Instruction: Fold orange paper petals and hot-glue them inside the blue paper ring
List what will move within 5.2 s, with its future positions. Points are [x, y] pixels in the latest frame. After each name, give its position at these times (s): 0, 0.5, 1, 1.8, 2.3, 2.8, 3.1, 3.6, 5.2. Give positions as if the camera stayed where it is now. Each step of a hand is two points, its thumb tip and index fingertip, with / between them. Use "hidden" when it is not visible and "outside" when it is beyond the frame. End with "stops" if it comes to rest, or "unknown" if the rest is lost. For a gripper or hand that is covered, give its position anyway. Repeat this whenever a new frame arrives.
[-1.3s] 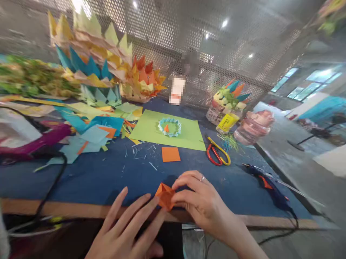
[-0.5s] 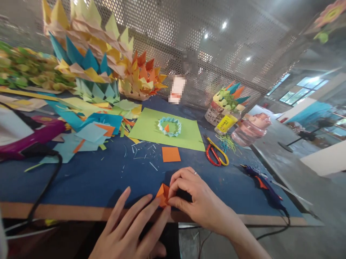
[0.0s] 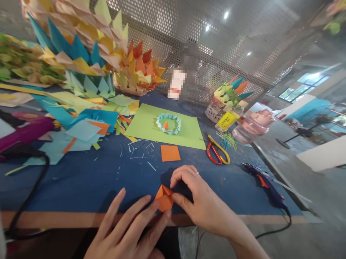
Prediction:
folded orange paper petal: [164, 199] [166, 199] [165, 201] [164, 201] [167, 196] [168, 192] [166, 192] [166, 185] [168, 182]
left hand: [162, 238]/[169, 215] [168, 249]/[172, 217] [164, 249]/[168, 217] [145, 209]/[158, 190] [158, 218]/[168, 202] [158, 217]/[170, 199] [146, 205]/[169, 189] [146, 208]/[167, 195] unknown
right hand: [176, 195]/[174, 190] [180, 185]/[172, 189] [174, 194]/[173, 194] [163, 218]/[169, 204] [180, 201]/[170, 193] [179, 202]/[172, 195] [173, 202]/[170, 198] [172, 199]/[166, 196] [176, 186]/[174, 193]

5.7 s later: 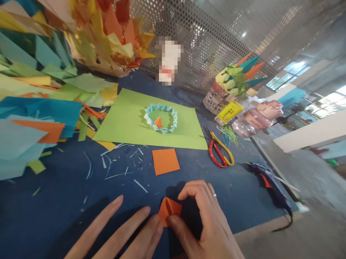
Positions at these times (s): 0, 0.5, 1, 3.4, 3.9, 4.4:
folded orange paper petal: [169, 211] [167, 215] [171, 233] [179, 230] [176, 228] [180, 227]
right hand: [177, 211]/[182, 202] [172, 204]/[167, 202] [175, 219]/[167, 228] [200, 232]/[194, 234] [190, 236]/[182, 238] [194, 226]/[190, 234]

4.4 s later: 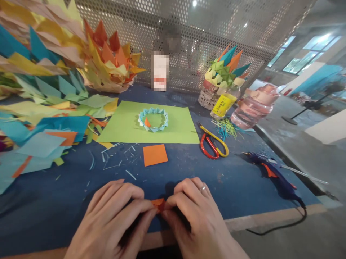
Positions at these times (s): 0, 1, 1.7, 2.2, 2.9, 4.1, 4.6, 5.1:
folded orange paper petal: [158, 205] [158, 205] [149, 207] [151, 208] [158, 215] [158, 208] [156, 207] [161, 210]
left hand: [146, 204]/[153, 207] [146, 204]/[148, 208] [135, 240]/[154, 222] outside/[158, 231] [136, 257]/[162, 236] unknown
right hand: [171, 205]/[169, 213] [171, 204]/[169, 197] [157, 201]/[162, 207] [167, 218]/[152, 225] [164, 224]/[164, 228] [168, 214]/[166, 221] [163, 210]/[164, 210] [171, 192]/[160, 189]

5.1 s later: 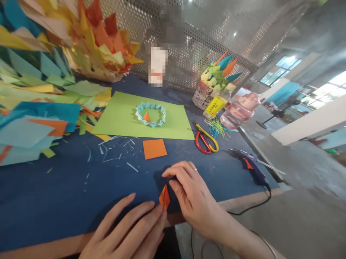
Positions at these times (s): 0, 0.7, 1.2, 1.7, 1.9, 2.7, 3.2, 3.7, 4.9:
folded orange paper petal: [164, 197] [166, 208] [167, 210] [171, 197] [178, 186] [178, 188] [185, 187] [179, 189] [165, 158]
left hand: [157, 227]/[167, 220] [162, 199]/[167, 190] [168, 199]/[170, 194] [176, 190]/[171, 183] [184, 180]/[180, 178] [180, 187]/[181, 177] [178, 194]/[186, 197] [179, 194]/[174, 193] [174, 153]/[164, 150]
right hand: [174, 181]/[164, 179] [177, 192]/[170, 188] [197, 206]/[188, 200] [188, 199]/[180, 195] [183, 196]/[177, 193] [184, 189]/[177, 186] [189, 185]/[185, 191] [183, 188]/[178, 196] [259, 175]/[264, 179]

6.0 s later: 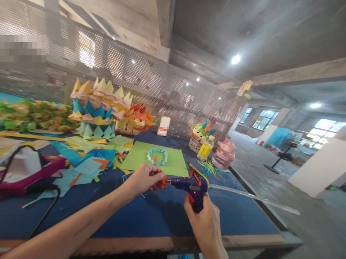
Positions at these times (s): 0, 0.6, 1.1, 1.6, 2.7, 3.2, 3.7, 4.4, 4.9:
folded orange paper petal: [163, 183] [163, 184] [162, 184] [162, 182] [161, 180] [161, 181] [164, 184] [165, 190] [169, 184]
dark blue hot glue gun: [195, 189] [192, 190] [191, 190] [194, 191] [194, 194] [238, 199] [232, 205] stops
left hand: [167, 174]/[165, 181] [168, 175]/[166, 181] [168, 175]/[166, 181] [167, 175]/[164, 181] [166, 174]/[162, 180] [166, 175]/[163, 181] [170, 176]/[167, 185] [171, 182]/[168, 192] [171, 186]/[173, 188]
right hand: [189, 195]/[192, 192] [188, 196]/[190, 190] [188, 197]/[190, 191] [193, 197]/[193, 196] [192, 202]/[193, 198] [232, 204]/[238, 211] [204, 195]/[198, 195] [170, 189]/[167, 194] [172, 186]/[171, 193]

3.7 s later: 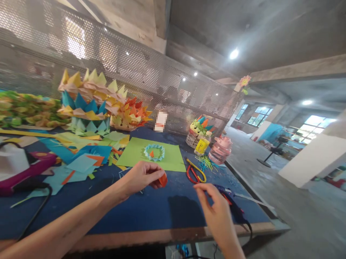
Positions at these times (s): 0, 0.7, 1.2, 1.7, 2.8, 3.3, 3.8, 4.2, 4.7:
left hand: [168, 171]/[165, 181] [169, 178]/[166, 187] [169, 181]/[170, 183] [168, 184]/[166, 185] [166, 183]/[160, 187] [165, 180]/[159, 186] [165, 163]/[163, 176] [165, 173]/[161, 179] [166, 176]/[162, 179]
right hand: [201, 189]/[196, 189] [167, 184]/[165, 189] [170, 181]/[168, 188] [168, 182]/[167, 190] [161, 189]/[160, 192] [162, 189]/[161, 194] [171, 188]/[168, 193] [175, 191]/[173, 189] [235, 207]/[239, 213]

